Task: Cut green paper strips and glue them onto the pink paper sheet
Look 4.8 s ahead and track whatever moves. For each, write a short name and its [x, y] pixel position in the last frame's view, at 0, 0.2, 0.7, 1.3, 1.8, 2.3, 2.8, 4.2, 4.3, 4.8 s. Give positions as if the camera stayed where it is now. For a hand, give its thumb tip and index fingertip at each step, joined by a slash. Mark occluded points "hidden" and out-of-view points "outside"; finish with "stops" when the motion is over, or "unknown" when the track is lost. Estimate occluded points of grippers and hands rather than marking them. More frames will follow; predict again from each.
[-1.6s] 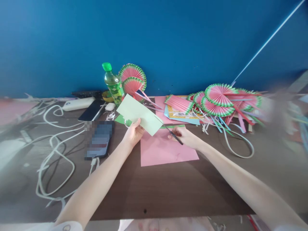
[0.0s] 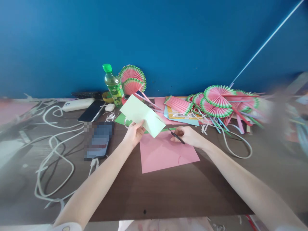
light green paper sheet: [142, 116] [142, 116] [149, 119] [152, 122] [152, 123] [153, 125] [157, 128] [165, 138] stops
left hand: [143, 120]/[141, 113] [146, 121]/[144, 113] [150, 124]/[149, 118] [153, 127]/[152, 122] [153, 126]/[153, 123] [155, 128]/[156, 125] [159, 131]/[159, 127] [164, 135]/[167, 133] stops
right hand: [171, 141]/[176, 139] [173, 142]/[176, 140] [173, 139]/[176, 138] [172, 140]/[176, 139] [171, 140]/[177, 140] [172, 142]/[176, 143] [171, 139]/[177, 140] [170, 136]/[173, 138] stops

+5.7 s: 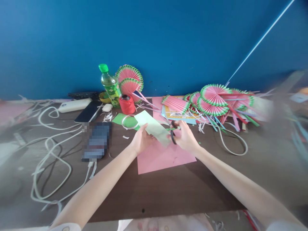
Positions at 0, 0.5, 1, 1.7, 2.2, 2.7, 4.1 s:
light green paper sheet: [153, 127] [150, 128] [154, 128] [156, 130] [157, 131] [160, 136] [161, 137]
left hand: [149, 124]/[156, 124] [155, 132]/[154, 129] [152, 127]/[151, 125] [154, 128]/[153, 127] [154, 128]/[153, 127] [158, 133]/[157, 134] [160, 134]/[158, 133]
right hand: [167, 135]/[173, 128] [169, 137]/[171, 134] [171, 135]/[177, 138] [173, 138]/[176, 140] [174, 137]/[177, 139] [173, 136]/[175, 138] [169, 138]/[174, 138]

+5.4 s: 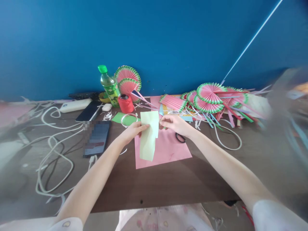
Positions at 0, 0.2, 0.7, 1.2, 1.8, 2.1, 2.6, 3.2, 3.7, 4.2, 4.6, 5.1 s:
light green paper sheet: [149, 135] [142, 132] [131, 123] stops
light green paper strip: hidden hidden [156, 120] [156, 120] [156, 120] [156, 120] [156, 120] [156, 120] [158, 121] [155, 126] [155, 135] [155, 134]
left hand: [149, 127]/[147, 131] [144, 123]/[143, 127] [132, 118]/[130, 111] [158, 131]/[159, 133] [156, 131]/[156, 133] [134, 124]/[135, 128] [148, 127]/[149, 130] [150, 134]/[148, 138] [144, 133]/[144, 133] [137, 130]/[137, 131] [135, 130]/[135, 132] [138, 133]/[136, 133]
right hand: [160, 124]/[160, 126] [166, 124]/[167, 127] [172, 131]/[170, 133] [165, 133]/[164, 136] [163, 133]/[164, 134] [164, 131]/[165, 134] [158, 132]/[157, 133] [176, 135]/[177, 135] [171, 125]/[174, 124] [170, 129]/[171, 128] [171, 134]/[172, 133] [172, 133]/[174, 131]

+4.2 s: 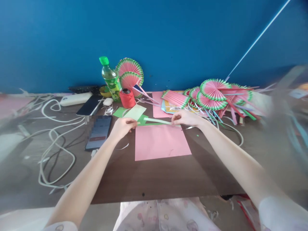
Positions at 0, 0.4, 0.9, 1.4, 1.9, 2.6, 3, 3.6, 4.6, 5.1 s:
light green paper sheet: [131, 116] [131, 116] [131, 116] [131, 116] [131, 116] [131, 116] [131, 116] [131, 116] [128, 106] [127, 101]
black-handled scissors: [191, 127] [191, 127] [191, 127] [191, 127] [191, 127] [191, 127] [191, 127] [191, 127] [191, 127] [198, 125]
light green paper strip: [158, 121] [157, 130] [157, 128] [158, 129] [158, 129] [158, 129] [158, 128] [157, 127] [160, 128] [160, 128]
left hand: [138, 125]/[138, 126] [137, 125]/[137, 127] [139, 127]/[137, 128] [141, 130]/[140, 130] [139, 128]/[139, 130] [140, 129]/[139, 130] [137, 122]/[138, 125] [128, 117]/[123, 110] [127, 104]/[128, 99] [126, 104]/[126, 96]
right hand: [172, 124]/[172, 124] [173, 130]/[173, 129] [173, 129]/[175, 127] [173, 130]/[175, 127] [173, 130]/[175, 127] [174, 129]/[175, 127] [173, 125]/[175, 127] [169, 124]/[170, 126] [201, 114]/[199, 114] [207, 129]/[198, 123]

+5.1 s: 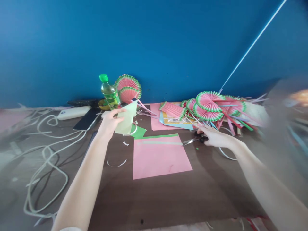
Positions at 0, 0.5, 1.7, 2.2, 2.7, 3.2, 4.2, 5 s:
light green paper sheet: [126, 118] [122, 115] [118, 124] stops
thin white tape roll: [130, 130] [130, 130] [130, 130] [130, 129] [137, 129] [139, 130] [132, 132] hidden
left hand: [125, 119]/[125, 110] [119, 114]/[120, 106] [128, 130]/[131, 125] [127, 130]/[127, 125] [141, 133]/[141, 133] [139, 137]/[139, 136] [132, 145]/[132, 145] [139, 143]/[132, 144]
right hand: [207, 141]/[198, 135] [208, 139]/[200, 136] [140, 122]/[137, 123] [139, 124]/[138, 122] [144, 136]/[142, 130] [144, 136]/[142, 130] [139, 144]/[144, 140] [141, 142]/[147, 138]

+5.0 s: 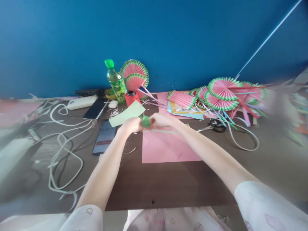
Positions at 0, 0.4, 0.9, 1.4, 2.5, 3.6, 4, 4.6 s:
left hand: [146, 131]/[140, 132] [148, 131]/[140, 132] [148, 130]/[139, 132] [146, 127]/[141, 130] [150, 130]/[145, 130] [151, 130]/[145, 130] [153, 129]/[145, 130] [144, 119]/[139, 124]
right hand: [149, 130]/[154, 127] [150, 132]/[154, 127] [150, 132]/[154, 128] [152, 127]/[155, 126] [156, 131]/[162, 126] [162, 123]/[157, 125] [155, 129]/[151, 132] [155, 128]/[151, 131]

